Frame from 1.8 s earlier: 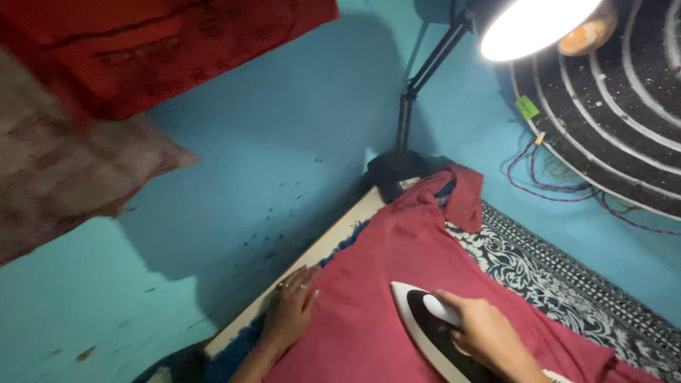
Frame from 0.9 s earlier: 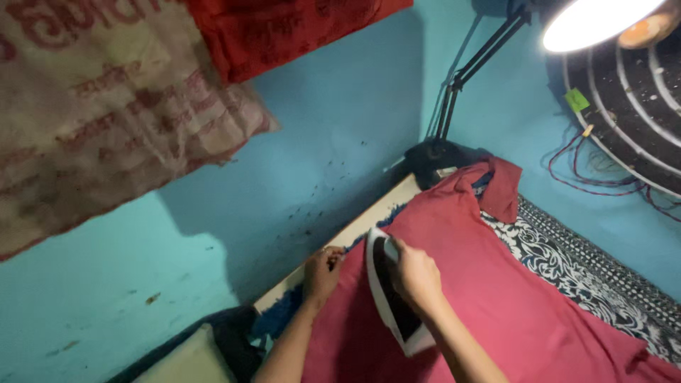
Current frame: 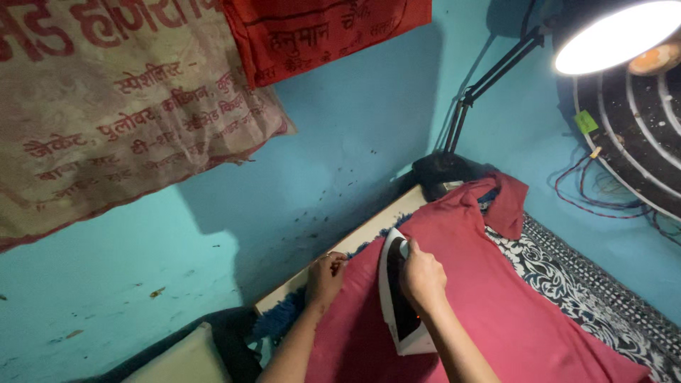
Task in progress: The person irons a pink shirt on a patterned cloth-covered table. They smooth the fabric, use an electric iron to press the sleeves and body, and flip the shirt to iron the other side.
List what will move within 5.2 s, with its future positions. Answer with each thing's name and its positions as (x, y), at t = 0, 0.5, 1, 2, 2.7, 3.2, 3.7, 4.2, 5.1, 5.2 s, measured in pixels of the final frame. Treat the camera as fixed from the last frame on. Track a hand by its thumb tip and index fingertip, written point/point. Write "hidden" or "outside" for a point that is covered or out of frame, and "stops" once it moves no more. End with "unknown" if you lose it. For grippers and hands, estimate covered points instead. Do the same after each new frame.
white and black electric iron: (402, 295) (404, 319) (388, 311) (390, 354) outside outside outside outside stops
pink shirt: (468, 303) (468, 303) (468, 303) (468, 303) (468, 303) (468, 303) (468, 303) (468, 303) (480, 363) (470, 359)
left hand: (345, 261)/(345, 258) (335, 272)/(336, 259) (336, 284)/(327, 265) (333, 281)/(325, 269) (330, 281)/(324, 269) (325, 270)/(322, 252) (424, 292)/(415, 256) (419, 296)/(411, 262) (378, 269)/(372, 257) (377, 271)/(364, 261)
right hand: (413, 261)/(413, 242) (401, 289)/(405, 260) (383, 280)/(380, 253) (387, 318)/(391, 288) outside outside outside (679, 354)/outside (510, 338)/(542, 319) (516, 335)/(535, 329)

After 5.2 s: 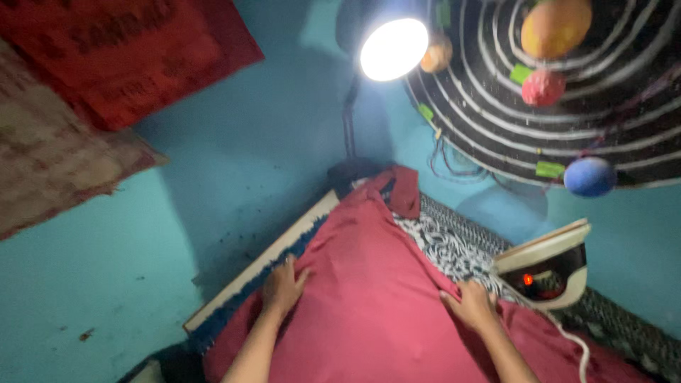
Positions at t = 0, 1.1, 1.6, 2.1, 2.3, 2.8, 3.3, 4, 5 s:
pink shirt: (372, 319) (374, 368) (376, 349) (392, 311) (393, 313) (402, 300) (410, 296) (417, 263) (414, 264)
left hand: (306, 271)/(294, 264) outside/(267, 381) (375, 285)/(364, 264) (403, 231)/(408, 233) (386, 229)/(385, 234) (414, 219)/(419, 214) (433, 196)/(434, 190) (427, 165)/(427, 155) (423, 187)/(412, 177)
right hand: (440, 295)/(457, 287) outside (423, 294)/(426, 279) (433, 251)/(440, 243) (428, 250)/(438, 246) (431, 203)/(430, 198) (438, 186)/(442, 174) (447, 166)/(449, 159) (444, 193)/(451, 188)

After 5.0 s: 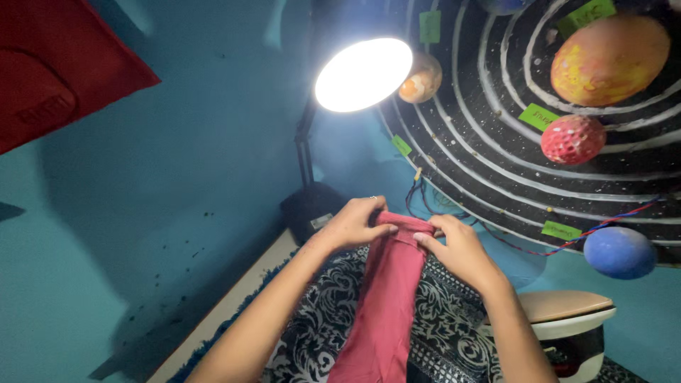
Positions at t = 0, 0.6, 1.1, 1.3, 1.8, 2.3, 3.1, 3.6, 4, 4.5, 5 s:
white and black electric iron: (566, 330) (566, 330) (566, 330) (566, 330) (566, 330) (566, 330) (566, 330) (566, 330) (530, 328) outside outside
pink shirt: (383, 314) (384, 313) (383, 305) (387, 306) (387, 321) outside stops
left hand: (393, 231)/(380, 215) (382, 236)/(388, 227) (383, 233)/(389, 223) (393, 237)/(383, 222) (395, 241)/(390, 225) (381, 273)/(387, 248) (358, 303)/(356, 274) (350, 345)/(352, 312) (336, 354)/(345, 325) (332, 355)/(342, 327) (329, 360)/(339, 329)
right hand: (419, 238)/(426, 231) (407, 246)/(414, 242) (401, 248)/(405, 245) (406, 244)/(413, 241) (410, 248)/(421, 241) (406, 270)/(417, 249) (386, 323)/(404, 292) (546, 358)/(621, 359) (538, 337)/(571, 339) (386, 368)/(390, 331) (377, 360)/(385, 341)

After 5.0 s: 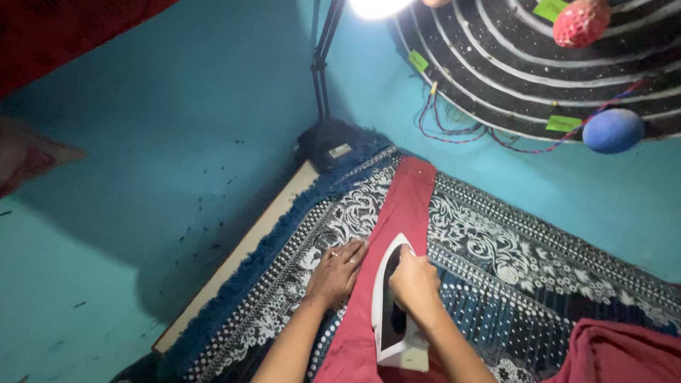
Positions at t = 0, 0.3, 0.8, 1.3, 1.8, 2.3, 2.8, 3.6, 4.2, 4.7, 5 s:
white and black electric iron: (398, 302) (402, 285) (392, 298) (377, 313) (377, 302) (398, 289) (413, 310) (400, 260) (407, 260) (399, 256) (395, 265)
left hand: (358, 269)/(366, 243) (358, 268)/(361, 239) (357, 265)/(358, 234) (337, 245)/(341, 223) (347, 253)/(348, 234) (358, 265)/(366, 251) (360, 263)/(362, 250) (386, 200)/(378, 197) (391, 192)/(389, 187) (388, 196)/(388, 191) (384, 213)/(392, 191)
right hand: (402, 263)/(407, 250) (403, 246)/(404, 238) (391, 263)/(394, 248) (379, 275)/(383, 256) (385, 265)/(396, 251) (406, 255)/(412, 245) (420, 287)/(427, 260) (403, 229)/(400, 209) (406, 252)/(413, 224) (399, 254)/(399, 223) (393, 270)/(391, 237)

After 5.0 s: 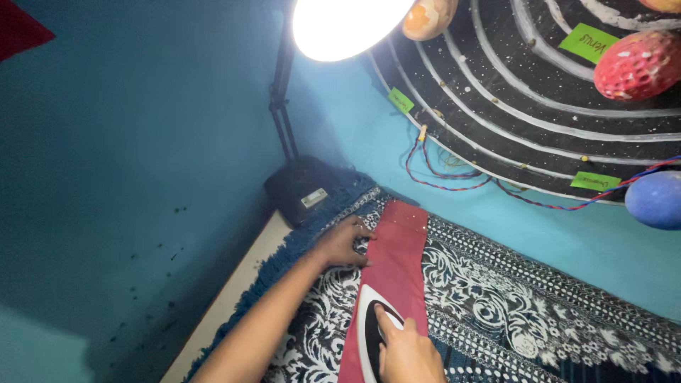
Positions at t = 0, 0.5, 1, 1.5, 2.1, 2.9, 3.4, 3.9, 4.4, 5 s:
white and black electric iron: (383, 343) (383, 333) (372, 340) (367, 354) (405, 309) (419, 350) (412, 303) (399, 284) (388, 303) (394, 287)
left hand: (367, 267)/(375, 238) (362, 261)/(378, 236) (371, 257)/(378, 233) (362, 267)/(377, 233) (376, 246)/(370, 234) (379, 231)/(374, 226) (371, 227)/(370, 220) (365, 219)/(365, 214) (360, 210)/(360, 208) (355, 212)/(359, 215)
right hand: (381, 351)/(377, 304) (380, 321)/(384, 282) (376, 336)/(362, 295) (387, 377)/(360, 327) (410, 269)/(414, 250) (417, 335)/(421, 299) (397, 266)/(396, 239) (387, 253)/(386, 228) (386, 294)/(385, 261) (381, 250)/(382, 228)

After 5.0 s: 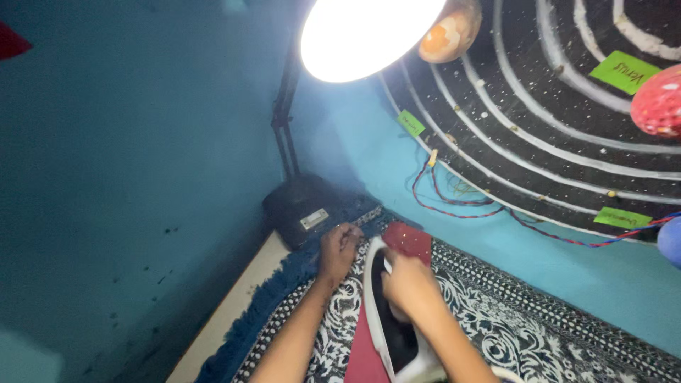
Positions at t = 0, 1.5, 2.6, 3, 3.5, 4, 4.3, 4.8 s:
white and black electric iron: (396, 314) (575, 378) (562, 346) (562, 346) (558, 351) (548, 333) (460, 337) (413, 336)
pink shirt: (364, 346) (364, 346) outside outside outside stops
left hand: (356, 231)/(360, 234) (356, 334)/(345, 308) (344, 357)/(335, 354) outside (352, 375)/(336, 368) (391, 299)/(390, 275) (367, 294)/(358, 258) (338, 283)/(342, 271)
right hand: (383, 274)/(384, 249) (581, 373)/(616, 318) outside outside outside (567, 360)/(616, 360) (457, 335)/(468, 289) (395, 332)/(387, 290)

